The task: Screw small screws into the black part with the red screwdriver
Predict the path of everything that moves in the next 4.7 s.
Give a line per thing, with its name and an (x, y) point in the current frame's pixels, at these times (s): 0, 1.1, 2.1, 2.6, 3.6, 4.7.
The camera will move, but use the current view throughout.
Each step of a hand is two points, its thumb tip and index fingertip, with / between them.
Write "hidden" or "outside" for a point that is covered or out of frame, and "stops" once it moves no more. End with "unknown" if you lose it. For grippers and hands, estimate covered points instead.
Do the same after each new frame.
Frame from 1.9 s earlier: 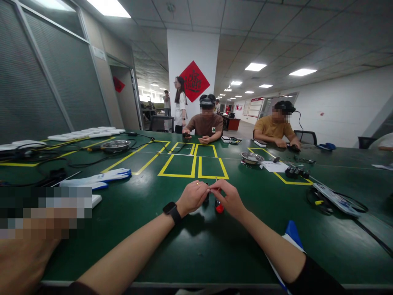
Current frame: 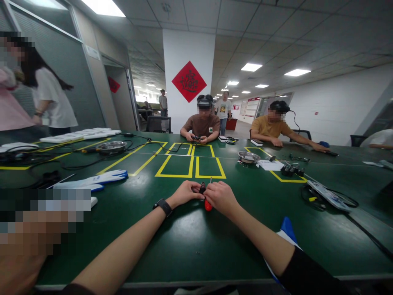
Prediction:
red and black screwdriver: (209, 202) (209, 202) (224, 177) (236, 172) (229, 178) (226, 171)
right hand: (206, 195)/(207, 197) (218, 193)/(209, 193) (220, 180)/(218, 178) (229, 176)/(228, 176) (220, 184)/(218, 182) (219, 179)/(221, 171)

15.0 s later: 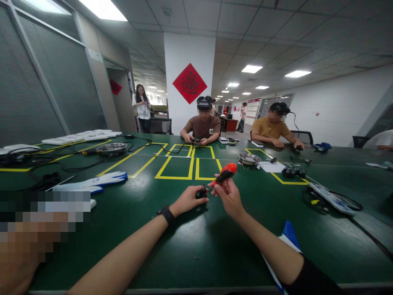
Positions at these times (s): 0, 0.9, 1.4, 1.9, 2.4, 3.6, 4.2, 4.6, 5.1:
red and black screwdriver: (222, 177) (231, 179) (229, 176) (228, 176) (230, 175) (225, 177) (225, 176) (227, 176) (230, 175)

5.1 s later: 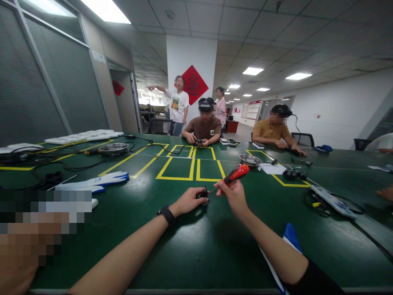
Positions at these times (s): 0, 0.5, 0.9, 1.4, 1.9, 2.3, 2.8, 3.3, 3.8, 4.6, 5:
red and black screwdriver: (232, 176) (231, 178) (232, 180) (227, 177) (228, 177) (229, 178) (227, 174) (226, 174) (229, 174) (244, 178) (237, 183)
left hand: (208, 200)/(210, 197) (208, 200)/(210, 196) (208, 200)/(209, 197) (208, 200)/(208, 198) (207, 200)/(209, 198) (207, 201)/(208, 198) (207, 200)/(208, 199) (206, 199)/(208, 199) (206, 200)/(209, 198) (205, 203)/(209, 186) (205, 200)/(208, 185)
right hand: (220, 182)/(223, 179) (220, 183)/(223, 179) (218, 185)/(222, 181) (220, 185)/(219, 178) (220, 185)/(220, 178) (220, 185)/(221, 178) (222, 182)/(222, 176) (221, 182)/(221, 177) (222, 182)/(221, 176) (242, 175)/(237, 177) (230, 178)/(229, 176)

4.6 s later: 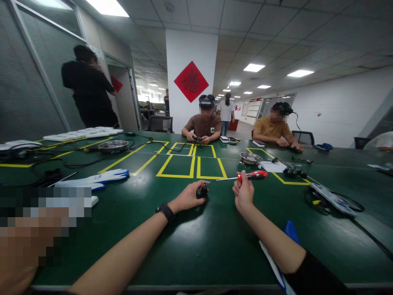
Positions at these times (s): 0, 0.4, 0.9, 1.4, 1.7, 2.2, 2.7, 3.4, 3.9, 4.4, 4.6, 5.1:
red and black screwdriver: (246, 176) (238, 181) (236, 181) (234, 182) (230, 183) (228, 183) (228, 182) (228, 183) (232, 182) (229, 180) (234, 181) (233, 181)
small black part: (202, 191) (202, 190) (201, 190) (193, 175) (171, 168) (139, 168) (143, 169) (144, 167) (200, 181) (211, 195) (212, 199) (212, 199)
left hand: (207, 201)/(210, 183) (206, 198)/(209, 182) (208, 200)/(205, 188) (197, 177)/(197, 179) (176, 169)/(176, 172) (138, 168)/(138, 168) (144, 166)/(143, 168) (146, 164)/(146, 168) (208, 185)/(205, 182) (221, 201)/(218, 190) (202, 189)/(200, 176) (206, 196)/(205, 184)
right hand: (243, 173)/(239, 175) (232, 176)/(230, 174) (231, 176)/(228, 175) (230, 177)/(226, 176) (226, 179)/(223, 179) (224, 179)/(221, 179) (224, 179)/(222, 179) (225, 178)/(222, 179) (229, 177)/(225, 177) (227, 177)/(225, 178) (230, 177)/(228, 177) (230, 176)/(228, 177)

